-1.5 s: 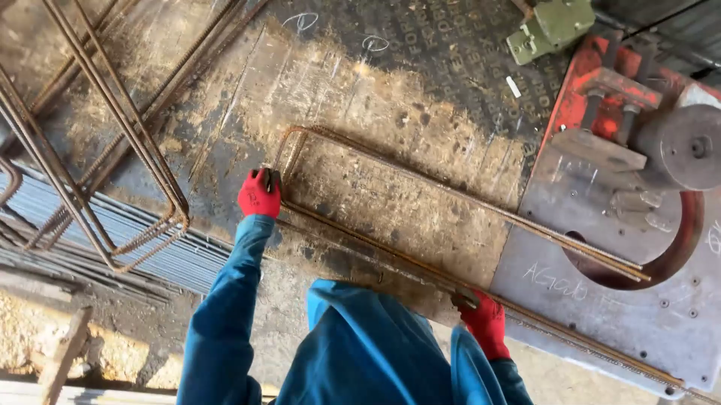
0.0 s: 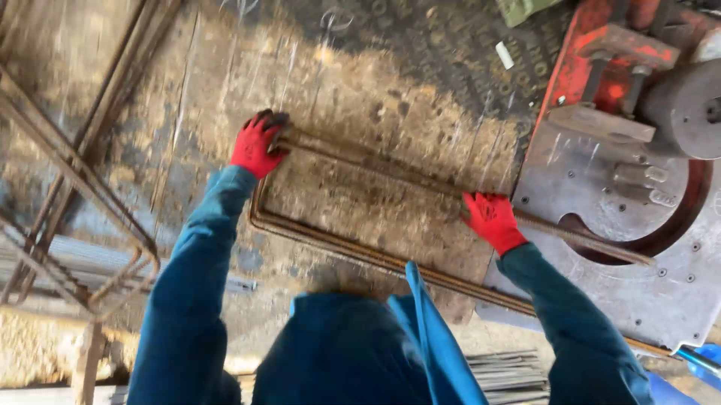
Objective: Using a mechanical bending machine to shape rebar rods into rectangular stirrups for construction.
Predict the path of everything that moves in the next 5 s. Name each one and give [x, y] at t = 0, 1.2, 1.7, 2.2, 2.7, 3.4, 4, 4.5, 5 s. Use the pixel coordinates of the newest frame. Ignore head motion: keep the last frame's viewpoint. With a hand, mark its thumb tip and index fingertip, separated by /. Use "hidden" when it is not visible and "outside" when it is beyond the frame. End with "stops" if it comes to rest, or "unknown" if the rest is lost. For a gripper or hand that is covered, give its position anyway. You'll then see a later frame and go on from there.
bundle of U-shaped rebar rods: [451, 191] [484, 204] [467, 194] [458, 192] [460, 198] [457, 183] [459, 187] [469, 186] [474, 188]
left hand: [287, 151]/[287, 121] [350, 164]/[362, 150] [358, 154]/[366, 143] [349, 159]/[358, 146] [271, 195]/[255, 181] [275, 170]/[270, 161] [270, 169]/[265, 164] [284, 159]/[277, 154] [281, 155]/[276, 159]
right hand: [462, 212]/[465, 199] [513, 219]/[511, 217] [513, 217]/[513, 208] [505, 221]/[512, 208] [503, 226]/[506, 209] [510, 223]/[518, 199] [417, 282]/[418, 261] [433, 281]/[429, 273] [437, 280]/[433, 267]

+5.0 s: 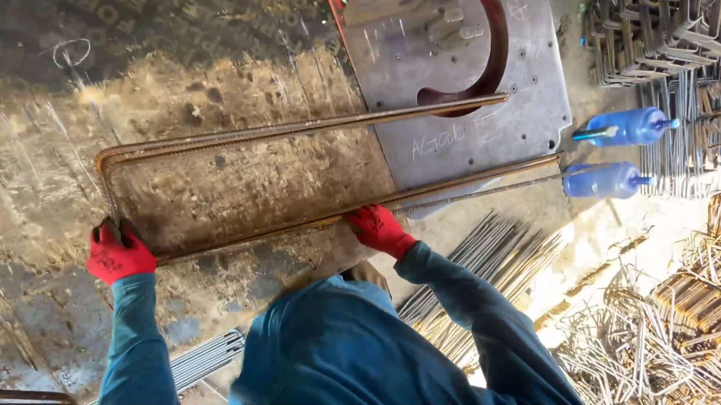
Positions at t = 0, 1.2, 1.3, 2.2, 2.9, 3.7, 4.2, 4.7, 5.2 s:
bundle of U-shaped rebar rods: [321, 124] [346, 122] [346, 123] [335, 129] [349, 126] [342, 131] [353, 128] [334, 138] [344, 132]
left hand: [120, 220]/[118, 228] [146, 218]/[128, 218] [141, 222]/[125, 221] [197, 235]/[165, 262] [149, 212]/[121, 215] [137, 238]/[114, 227] [143, 238]/[116, 237] [161, 253]/[134, 252] [155, 246]/[137, 245]
right hand: [352, 221]/[340, 213] [457, 114]/[438, 97] [460, 117]/[458, 103] [455, 124]/[456, 116] [455, 119]/[454, 104] [453, 108]/[441, 100] [423, 209]/[420, 188] [434, 210]/[423, 196] [431, 207]/[423, 197]

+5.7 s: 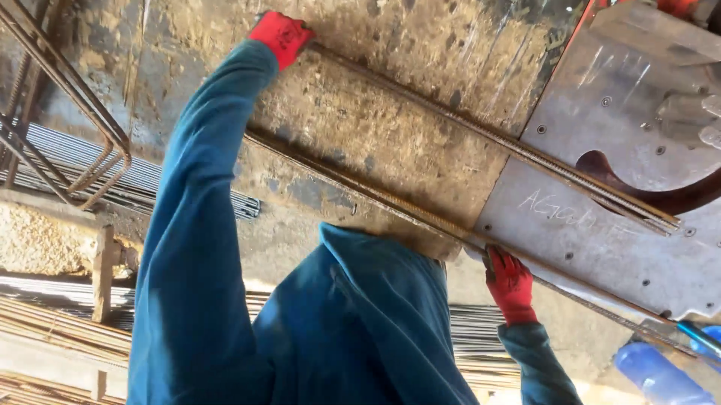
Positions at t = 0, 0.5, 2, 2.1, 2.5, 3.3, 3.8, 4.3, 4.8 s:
bundle of U-shaped rebar rods: [479, 129] [482, 135] [465, 132] [466, 132] [481, 120] [540, 100] [528, 89] [533, 89] [527, 84]
left hand: [301, 40]/[306, 39] [296, 52]/[305, 47] [431, 129]/[446, 117] [434, 126]/[446, 119] [450, 120]/[458, 103] [464, 97]/[473, 79] [478, 96]/[480, 91] [474, 96]/[482, 88] [489, 83]/[491, 77]
right hand: [487, 257]/[489, 246] [492, 258]/[495, 241] [512, 270]/[509, 265] [508, 271]/[506, 264] [528, 260]/[525, 254] [595, 251]/[585, 247] [586, 222]/[582, 225] [599, 232]/[588, 232] [601, 223]/[598, 230]

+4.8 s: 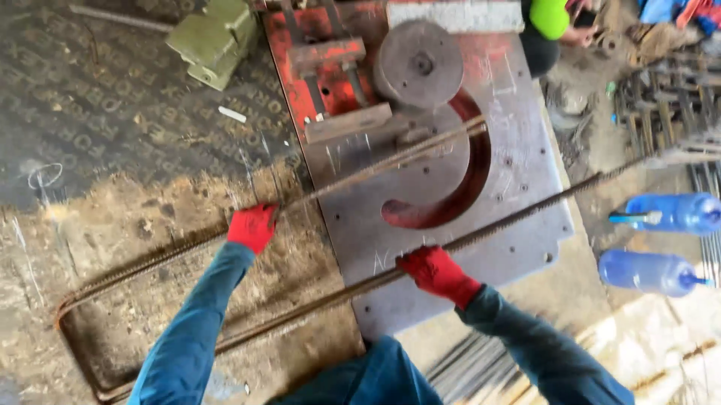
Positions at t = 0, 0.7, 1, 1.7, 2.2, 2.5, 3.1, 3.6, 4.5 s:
bundle of U-shaped rebar rods: [287, 208] [281, 204] [283, 218] [284, 207] [255, 217] [241, 186] [267, 173] [236, 185] [193, 204]
left hand: [275, 215]/[274, 209] [339, 176]/[334, 185] [340, 189]/[338, 185] [108, 359]/[76, 366] [75, 340]/[70, 341] [41, 278]/[51, 273] [50, 261]/[27, 260] [33, 272]/[43, 275] [81, 289]/[54, 281]
right hand: [405, 265]/[408, 271] [395, 259]/[404, 267] [399, 259]/[402, 264] [394, 265]/[393, 256] [388, 271]/[393, 271] [361, 262]/[363, 263] [179, 222]/[169, 181] [139, 217]/[138, 197] [81, 254]/[54, 224]

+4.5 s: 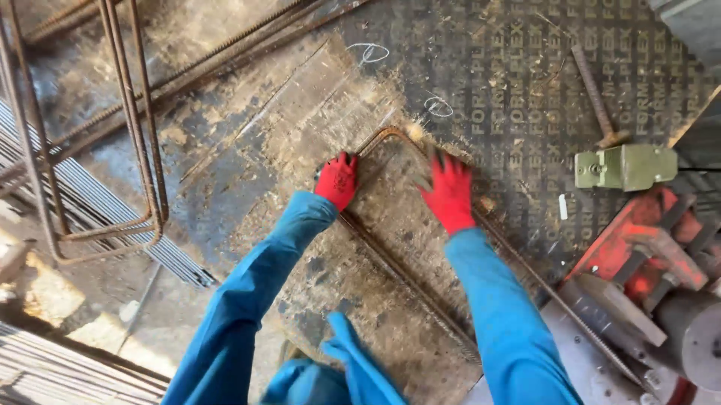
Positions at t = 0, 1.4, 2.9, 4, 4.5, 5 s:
bundle of U-shaped rebar rods: [513, 250] [442, 311] [487, 219] [512, 272] [521, 270] [521, 256]
left hand: [356, 180]/[353, 159] [368, 150]/[369, 150] [363, 161]/[358, 156] [356, 159]/[360, 146] [365, 152]/[355, 154] [387, 127]/[408, 115]
right hand: [413, 183]/[430, 154] [390, 135]/[384, 110] [368, 169]/[380, 148] [373, 273]/[371, 250] [366, 271]/[371, 248] [379, 261]/[384, 245]

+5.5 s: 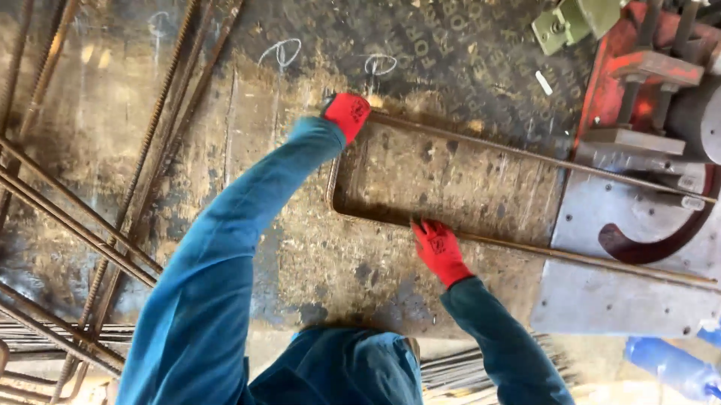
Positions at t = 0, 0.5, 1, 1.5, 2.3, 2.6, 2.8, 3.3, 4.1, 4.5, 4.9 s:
bundle of U-shaped rebar rods: [541, 159] [527, 151] [526, 147] [537, 148] [517, 140] [527, 141] [521, 144] [540, 151] [533, 145] [515, 149] [485, 133]
left hand: [363, 105]/[358, 121] [344, 112]/[345, 116] [354, 107]/[358, 110] [350, 112]/[354, 90] [350, 97]/[355, 82] [346, 111]/[354, 92] [347, 114]/[351, 93] [332, 183]/[320, 175] [353, 177]/[348, 173] [361, 198]/[356, 177] [359, 183]/[356, 168]
right hand: [417, 243]/[413, 224] [335, 217]/[340, 195] [321, 183]/[335, 173] [330, 176]/[340, 179] [322, 181]/[340, 177] [385, 137]/[402, 105] [397, 129]/[399, 109] [400, 132]/[404, 108] [425, 122]/[430, 100] [391, 125]/[387, 102] [385, 112]/[378, 91]

